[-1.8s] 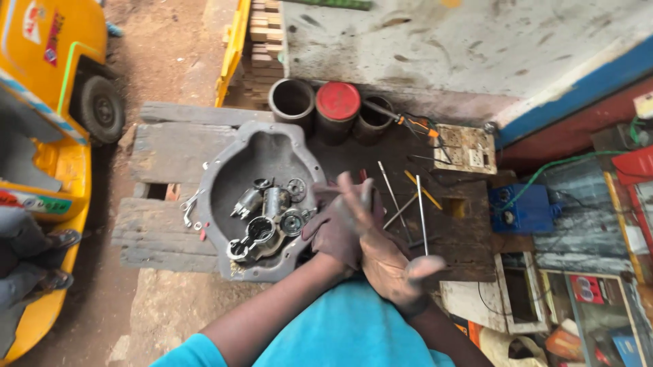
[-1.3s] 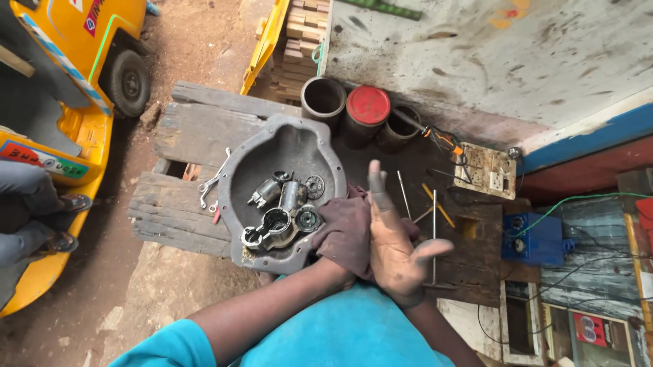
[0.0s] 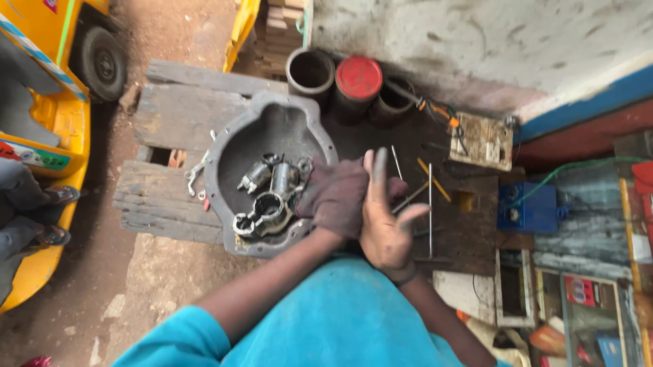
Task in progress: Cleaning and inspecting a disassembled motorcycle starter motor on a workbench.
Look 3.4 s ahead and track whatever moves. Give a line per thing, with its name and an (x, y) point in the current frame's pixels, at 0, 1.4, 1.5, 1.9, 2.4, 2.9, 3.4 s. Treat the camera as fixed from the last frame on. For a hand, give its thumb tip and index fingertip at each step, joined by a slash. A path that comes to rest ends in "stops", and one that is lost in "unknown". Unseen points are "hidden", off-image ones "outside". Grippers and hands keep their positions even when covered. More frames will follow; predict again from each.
maroon cloth rag: (340, 196) (332, 192) (331, 192) (336, 200) (347, 197) (360, 200) (338, 188)
left hand: (389, 186)/(381, 171) (347, 179)/(352, 164) (351, 184)/(356, 167) (373, 193)/(349, 171) (357, 188)/(355, 161) (369, 228)/(378, 200) (385, 173)/(389, 154)
right hand: (445, 210)/(376, 152) (466, 215)/(391, 157) (468, 215)/(397, 156) (389, 268)/(353, 175) (347, 242)/(354, 202) (374, 266)/(357, 219) (465, 190)/(371, 161)

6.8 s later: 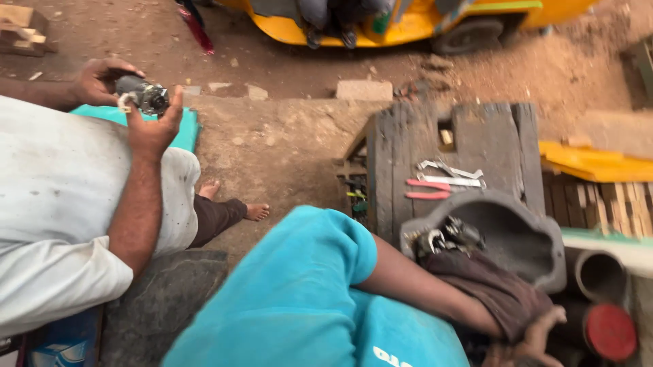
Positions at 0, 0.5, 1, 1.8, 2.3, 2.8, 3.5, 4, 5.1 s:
maroon cloth rag: (492, 288) outside outside (531, 365) stops
cast metal starter motor nose housing: (437, 243) (437, 243) (437, 243) (437, 243) (437, 243) (437, 243) (428, 256) (432, 265) (467, 273)
left hand: (137, 108)/(170, 89) (347, 227)/(350, 191) outside (433, 340)/(419, 335) (292, 238)/(303, 250) (445, 294)/(450, 252) (452, 280)/(456, 263) (455, 290)/(461, 277) (459, 302)/(482, 284)

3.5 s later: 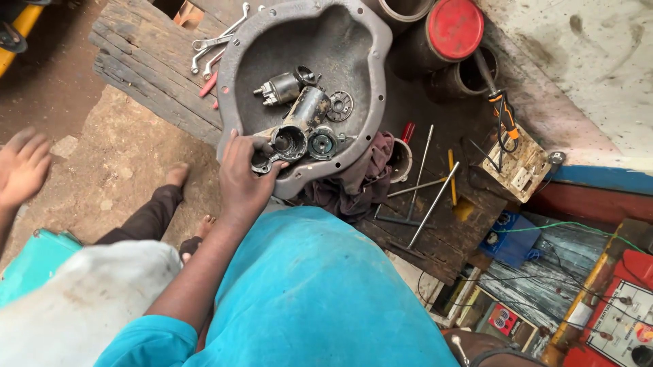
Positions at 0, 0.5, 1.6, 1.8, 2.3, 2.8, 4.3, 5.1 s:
cast metal starter motor nose housing: (278, 147) (283, 153) (323, 127) (325, 128) (313, 147) (303, 148) (294, 144) (299, 142)
left hand: (284, 161)/(263, 147) (287, 170)/(271, 158) (303, 174)/(295, 144) (303, 174)/(296, 145) (296, 176)/(287, 147) (297, 182)/(291, 163) (287, 173)/(293, 147) (304, 177)/(306, 148)
right hand: (514, 153)/(500, 143) (425, 346)/(414, 325) (312, 180)/(315, 137) (314, 180)/(314, 136) (296, 188)/(299, 149) (291, 173)/(296, 145) (290, 165)/(300, 157) (298, 157)/(303, 140)

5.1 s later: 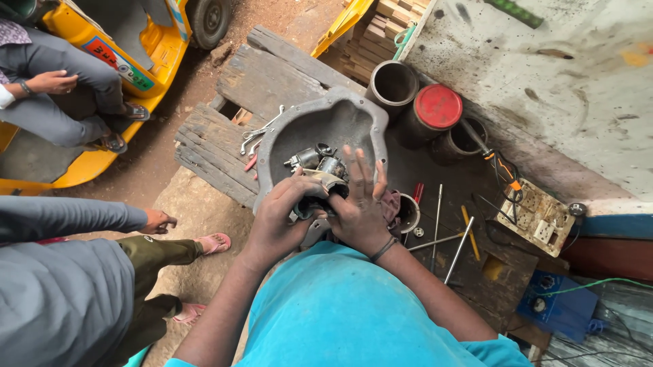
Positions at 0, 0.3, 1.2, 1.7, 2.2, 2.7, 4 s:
cast metal starter motor nose housing: (321, 196) (320, 198) (320, 214) (328, 215) (352, 237) (394, 255) (360, 204)
left hand: (324, 214)/(322, 190) (323, 216)/(320, 193) (332, 231)/(314, 206) (335, 234)/(311, 209) (348, 266)/(308, 240) (382, 288)/(339, 244) (326, 203)/(383, 203)
right hand: (320, 205)/(323, 191) (318, 208)/(323, 193) (319, 227)/(319, 210) (327, 240)/(330, 213) (356, 265)/(388, 193) (386, 302)/(403, 213) (346, 241)/(393, 186)

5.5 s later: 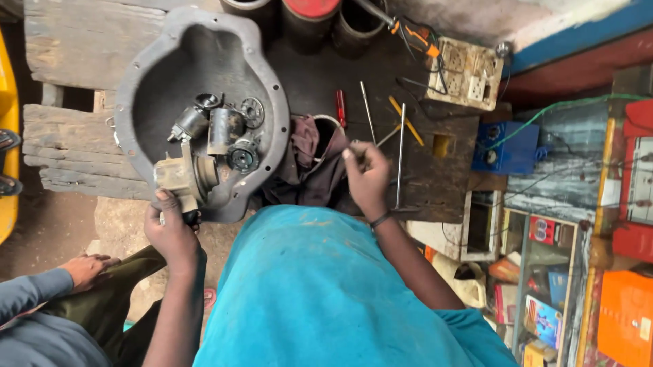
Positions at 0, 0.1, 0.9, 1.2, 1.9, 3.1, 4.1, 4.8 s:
maroon cloth rag: (309, 168) (315, 167) (293, 172) stops
cast metal starter motor nose housing: (186, 179) (187, 181) (158, 263) (163, 318) (148, 356) (151, 327) (150, 311) (161, 304)
wooden tool drawer: hidden hidden hidden hidden (209, 221) (149, 295) stops
left hand: (162, 191)/(180, 200) (163, 193)/(181, 201) (142, 280)/(158, 285) (154, 318)/(146, 343) (148, 356)/outside (149, 328)/(134, 342) (134, 323)/(149, 330) (136, 331)/(181, 311)
right hand: (344, 154)/(347, 151) (363, 143)/(367, 142) (328, 173)/(329, 171) (262, 253)/(262, 228) (271, 210)/(272, 205) (271, 269)/(273, 257) (265, 238)/(264, 234) (259, 247)/(259, 244)

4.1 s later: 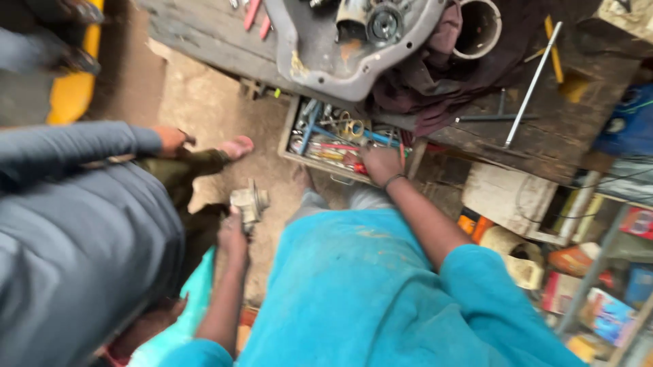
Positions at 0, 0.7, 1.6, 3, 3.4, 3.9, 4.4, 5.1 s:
cast metal starter motor nose housing: (248, 204) (308, 182) (371, 188) (383, 198) (386, 203) (381, 195) (358, 190) (228, 213)
flat rusty metal scraper blade: hidden (391, 156) (467, 188) (476, 256) (466, 268) (447, 251) (398, 251) (207, 249)
left hand: (235, 211)/(244, 222) (290, 200)/(319, 195) (335, 213)/(401, 220) (334, 184)/(406, 227) (340, 187)/(405, 237) (341, 196)/(401, 225) (318, 199)/(381, 219) (216, 231)/(252, 214)
right hand: (366, 158)/(363, 154) (408, 149)/(405, 146) (518, 182)/(537, 166) (502, 294)/(510, 278) (498, 295)/(500, 286) (505, 280)/(480, 271) (440, 271)/(421, 269) (242, 256)/(215, 257)

